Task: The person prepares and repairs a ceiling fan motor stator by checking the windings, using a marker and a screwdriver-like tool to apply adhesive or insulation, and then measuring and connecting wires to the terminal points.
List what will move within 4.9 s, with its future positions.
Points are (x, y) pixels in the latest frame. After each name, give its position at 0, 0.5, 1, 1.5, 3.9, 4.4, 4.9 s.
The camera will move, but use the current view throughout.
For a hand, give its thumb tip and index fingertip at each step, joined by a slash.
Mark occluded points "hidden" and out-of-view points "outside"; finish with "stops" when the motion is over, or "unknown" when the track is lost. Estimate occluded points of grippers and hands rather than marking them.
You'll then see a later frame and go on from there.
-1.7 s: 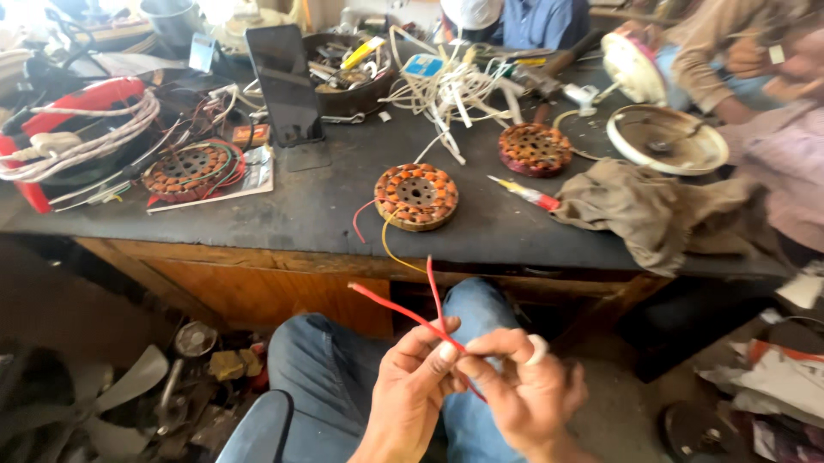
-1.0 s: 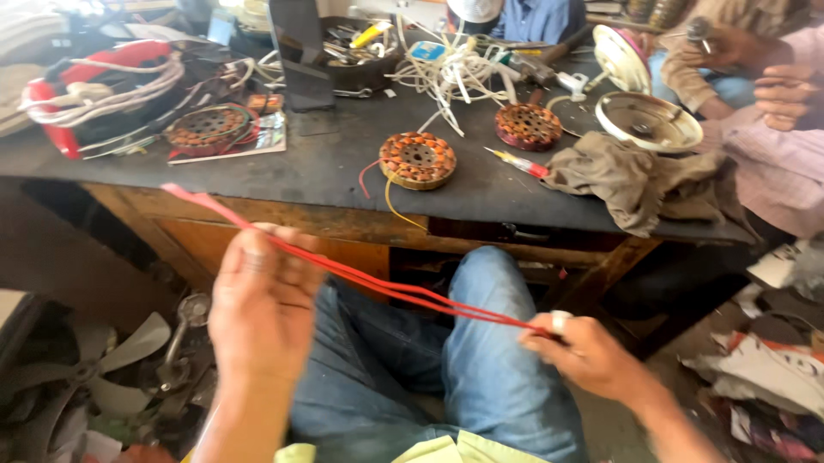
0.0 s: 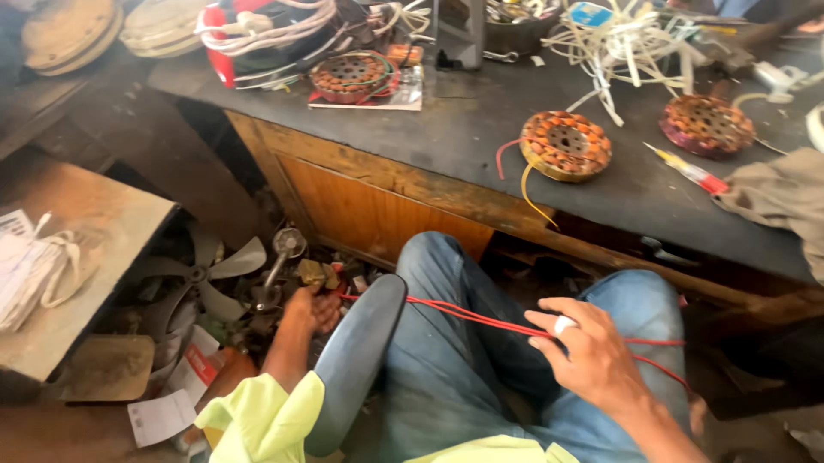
long red wire sleeve: (496, 323) (529, 313) stops
left hand: (324, 274)/(330, 285) (321, 201)/(317, 201) (400, 92)/(380, 76) (417, 102)/(406, 86) unknown
right hand: (536, 342)/(530, 316) outside/(531, 443) (648, 402)/(589, 396) (685, 356)/(654, 363) unknown

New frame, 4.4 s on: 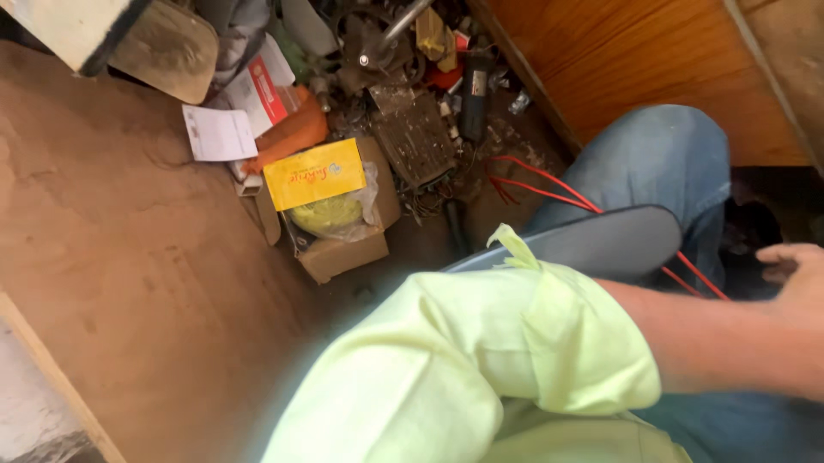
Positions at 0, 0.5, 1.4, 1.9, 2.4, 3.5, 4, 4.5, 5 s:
left hand: (777, 349)/(779, 314) (734, 278)/(753, 266) outside outside outside outside outside outside outside
right hand: (785, 330)/(792, 324) (788, 384)/(785, 374) outside/(719, 446) unknown

